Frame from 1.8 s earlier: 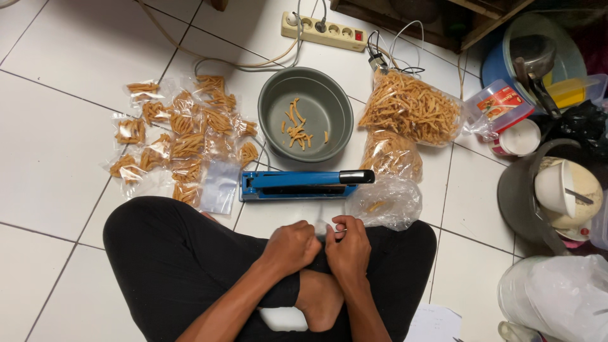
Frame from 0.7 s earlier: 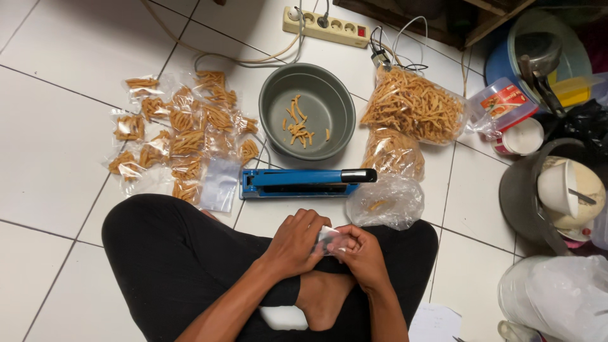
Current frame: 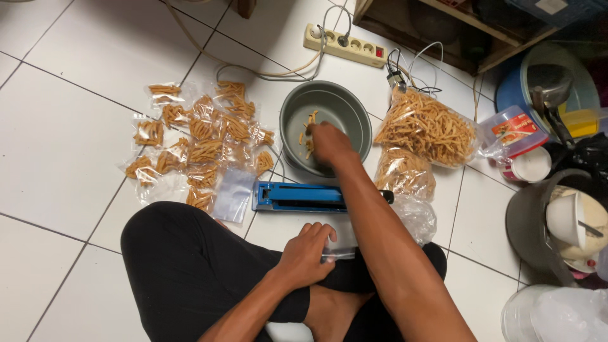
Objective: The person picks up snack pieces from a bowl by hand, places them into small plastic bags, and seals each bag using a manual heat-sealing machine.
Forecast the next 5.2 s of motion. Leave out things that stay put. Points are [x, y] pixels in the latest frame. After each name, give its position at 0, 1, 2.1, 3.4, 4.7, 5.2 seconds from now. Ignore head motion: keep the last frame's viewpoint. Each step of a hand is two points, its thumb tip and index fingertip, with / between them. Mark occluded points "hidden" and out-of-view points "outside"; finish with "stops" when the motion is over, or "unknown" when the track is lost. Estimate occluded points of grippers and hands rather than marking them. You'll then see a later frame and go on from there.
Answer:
small clear plastic bag: [340, 239] [337, 237] [337, 242] [341, 236] [327, 237] [328, 241]
bunch of orange snack sticks: [312, 133] [359, 226] [321, 242] [326, 244] hidden hidden
bunch of orange snack sticks: hidden hidden hidden [307, 154] [325, 234] [315, 241]
left hand: [331, 260]/[331, 243] [341, 249]/[332, 229] [339, 247]/[330, 235] [338, 254]/[333, 240] [337, 243]/[325, 233] [335, 243]/[328, 232]
right hand: [322, 146]/[308, 133] [355, 227]/[361, 221] [359, 237]/[357, 226] [323, 154]/[311, 158] [340, 239]/[340, 235] [337, 247]/[332, 234]

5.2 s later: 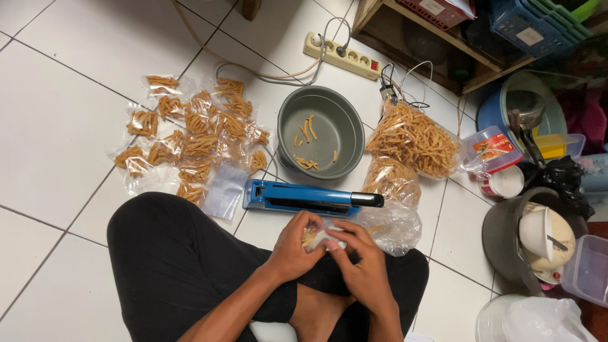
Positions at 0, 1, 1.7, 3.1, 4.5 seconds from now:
bunch of orange snack sticks: [308, 128] [303, 129] [312, 129] [347, 227] hidden
left hand: [327, 240]/[321, 230] [325, 243]/[323, 231] [324, 241]/[320, 229] [328, 247]/[324, 234] [324, 253]/[325, 239]
right hand: [330, 243]/[325, 231] [301, 135]/[313, 135] [317, 139]/[319, 142] [362, 229]/[352, 220] [316, 262]/[313, 243]

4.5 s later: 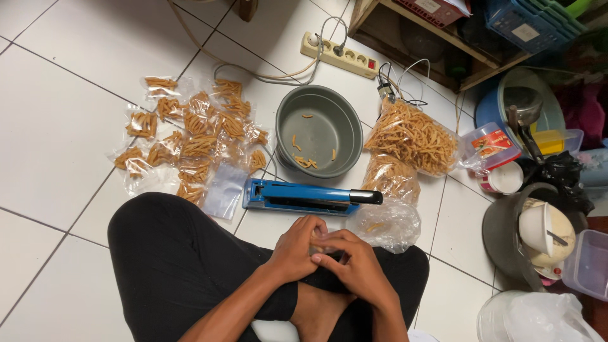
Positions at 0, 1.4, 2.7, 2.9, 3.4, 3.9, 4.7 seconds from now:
small clear plastic bag: [321, 243] [324, 230] [318, 226] [318, 227] [314, 226] [317, 226] [318, 232]
bunch of orange snack sticks: [305, 161] [304, 161] [335, 208] [333, 206] [320, 218] [318, 223] [309, 231]
left hand: [323, 249]/[323, 236] [313, 238]/[315, 227] [312, 234]/[312, 223] [313, 236]/[313, 224] [312, 236]/[312, 223] [313, 236]/[313, 221] [324, 234]/[315, 225]
right hand: [314, 259]/[311, 240] [305, 164]/[323, 159] [332, 210]/[339, 201] [328, 211]/[334, 206] [323, 220]/[324, 215] [330, 220]/[323, 214] [323, 238]/[320, 227]

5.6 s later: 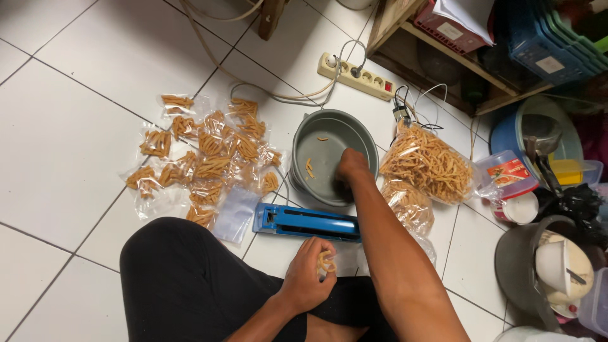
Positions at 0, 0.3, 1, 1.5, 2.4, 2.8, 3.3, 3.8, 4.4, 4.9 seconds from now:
bunch of orange snack sticks: [309, 168] [309, 168] [306, 169] [311, 162] [312, 168] [343, 200] [327, 262] hidden hidden hidden
right hand: [344, 176]/[346, 171] [325, 166]/[320, 162] [311, 164]/[304, 172] [322, 161]/[316, 161] [316, 176]/[316, 172] [338, 196]/[346, 199] [338, 263]/[339, 259] [329, 278]/[319, 267] [318, 171]/[317, 171] [324, 147]/[321, 145]

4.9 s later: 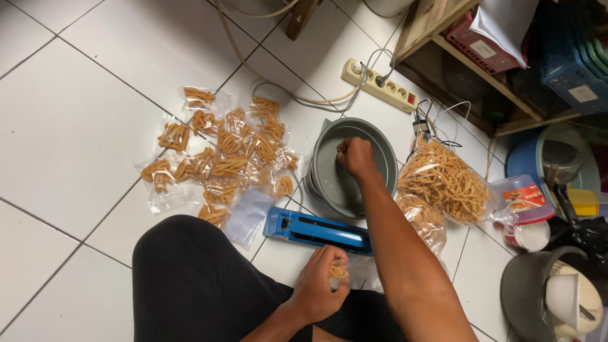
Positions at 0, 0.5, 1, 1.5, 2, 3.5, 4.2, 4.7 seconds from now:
small clear plastic bag: [342, 273] [339, 271] [341, 284] [355, 297] [353, 303] [346, 275] [333, 240] [330, 235]
left hand: [342, 280]/[343, 266] [342, 278]/[339, 265] [342, 286]/[340, 274] [355, 295]/[352, 279] [364, 311]/[364, 295] [349, 284]/[341, 273] [326, 249]/[328, 255] [326, 244]/[328, 251]
right hand: [342, 154]/[339, 152] [348, 194]/[350, 193] [356, 280]/[355, 274] [386, 297]/[382, 294] [371, 306]/[370, 304] [358, 276]/[353, 281] [341, 252]/[338, 250] [337, 244]/[334, 245]

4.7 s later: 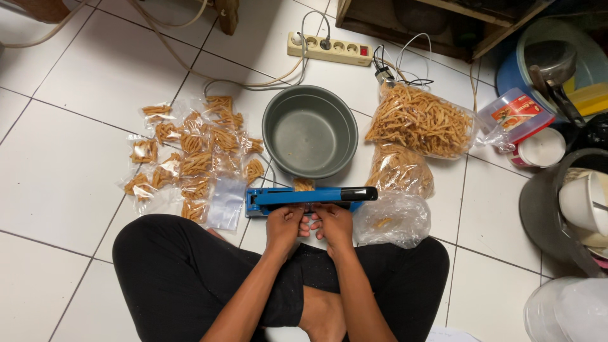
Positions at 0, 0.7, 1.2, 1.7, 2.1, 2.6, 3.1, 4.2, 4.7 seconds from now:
small clear plastic bag: [305, 200] [303, 198] [303, 197] [304, 196] [303, 196] [303, 196] [302, 196] [304, 198] [327, 253]
left hand: [301, 209]/[306, 216] [296, 208]/[306, 216] [296, 210]/[305, 214] [298, 208]/[305, 215] [295, 209]/[303, 214] [295, 209]/[303, 214] [295, 211]/[302, 214] [295, 212]/[303, 213] [333, 260]/[335, 247]
right hand: [314, 207]/[313, 210] [350, 208]/[341, 209] [341, 179]/[348, 190] [338, 181]/[343, 188] [338, 179]/[343, 188] [339, 179]/[343, 190] [370, 185]/[366, 179] [316, 207]/[312, 207] [344, 237]/[338, 243]

